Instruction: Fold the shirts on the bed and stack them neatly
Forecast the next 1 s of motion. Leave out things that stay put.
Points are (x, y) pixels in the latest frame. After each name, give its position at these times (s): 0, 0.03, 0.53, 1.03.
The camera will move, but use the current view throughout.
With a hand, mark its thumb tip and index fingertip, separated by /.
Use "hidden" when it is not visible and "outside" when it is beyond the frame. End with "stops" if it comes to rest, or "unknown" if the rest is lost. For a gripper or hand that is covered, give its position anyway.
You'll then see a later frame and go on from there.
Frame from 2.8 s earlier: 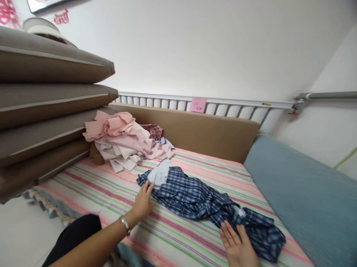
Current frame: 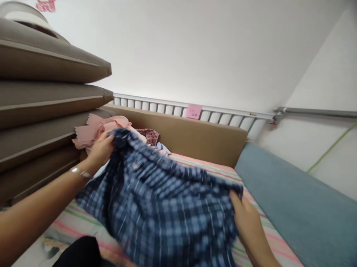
blue plaid shirt: (167, 208) (169, 201) (165, 194) (169, 194)
left hand: (112, 132)/(115, 128) (122, 133)/(122, 127) (109, 201)/(105, 197) (117, 192)/(115, 193)
right hand: (230, 190)/(225, 190) (233, 185)/(230, 184) (212, 237)/(212, 229) (202, 233)/(198, 227)

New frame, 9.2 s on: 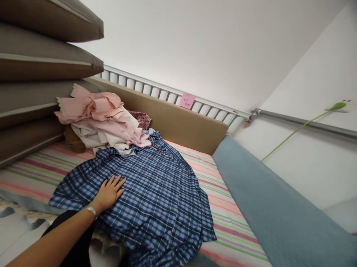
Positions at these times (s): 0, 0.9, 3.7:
blue plaid shirt: hidden (149, 200) (150, 189)
left hand: (122, 190)/(126, 179) (120, 207)/(126, 193) (144, 215)/(155, 209)

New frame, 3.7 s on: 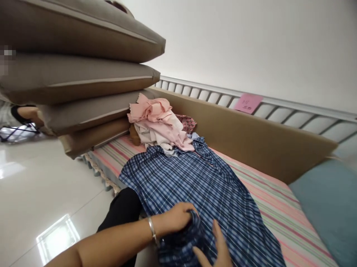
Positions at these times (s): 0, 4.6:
left hand: (187, 220)/(200, 220) (158, 144)/(158, 144)

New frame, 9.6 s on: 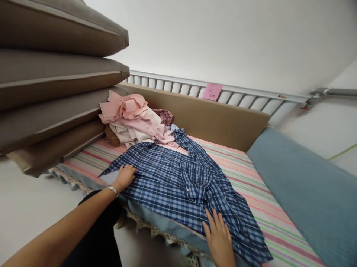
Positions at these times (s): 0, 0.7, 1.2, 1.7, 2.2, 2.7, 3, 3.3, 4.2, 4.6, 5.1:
blue plaid shirt: (178, 182) (176, 181) (184, 184) (182, 184) (189, 184) (184, 183) (177, 182) (180, 187) stops
left hand: (133, 175)/(136, 174) (155, 194)/(157, 182) (180, 183)/(179, 179) (205, 169)/(203, 170) (202, 134)/(205, 133) (160, 146)/(167, 143) (142, 172)/(147, 172) (130, 185)/(140, 179) (120, 180)/(127, 182) (155, 195)/(159, 184) (177, 176)/(178, 175)
right hand: (204, 223)/(206, 211) (224, 215)/(218, 212) (228, 204)/(222, 206) (250, 206)/(241, 205) (233, 212)/(234, 205) (238, 213)/(236, 210) (244, 222)/(236, 214) (245, 224)/(238, 217) (245, 240)/(236, 235) (199, 208)/(202, 196) (236, 221)/(237, 217)

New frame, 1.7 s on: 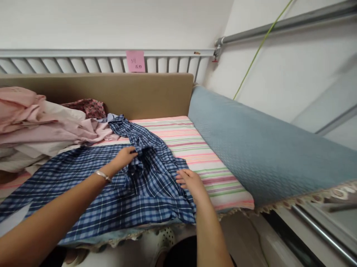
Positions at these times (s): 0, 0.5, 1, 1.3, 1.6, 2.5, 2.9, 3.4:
blue plaid shirt: (114, 185) (103, 189) (100, 189) (104, 187) (114, 189) stops
left hand: (137, 154)/(138, 155) (82, 120)/(90, 117) (12, 167)/(30, 156) (31, 209)/(45, 204) (28, 235)/(50, 213) (2, 240)/(23, 232) (78, 221)/(84, 202) (105, 180)/(110, 176)
right hand: (180, 171)/(175, 173) (169, 184)/(173, 175) (175, 181)/(175, 178) (182, 185)/(176, 181) (182, 188)/(177, 184) (180, 204)/(175, 203) (134, 203)/(138, 186) (168, 194)/(174, 186)

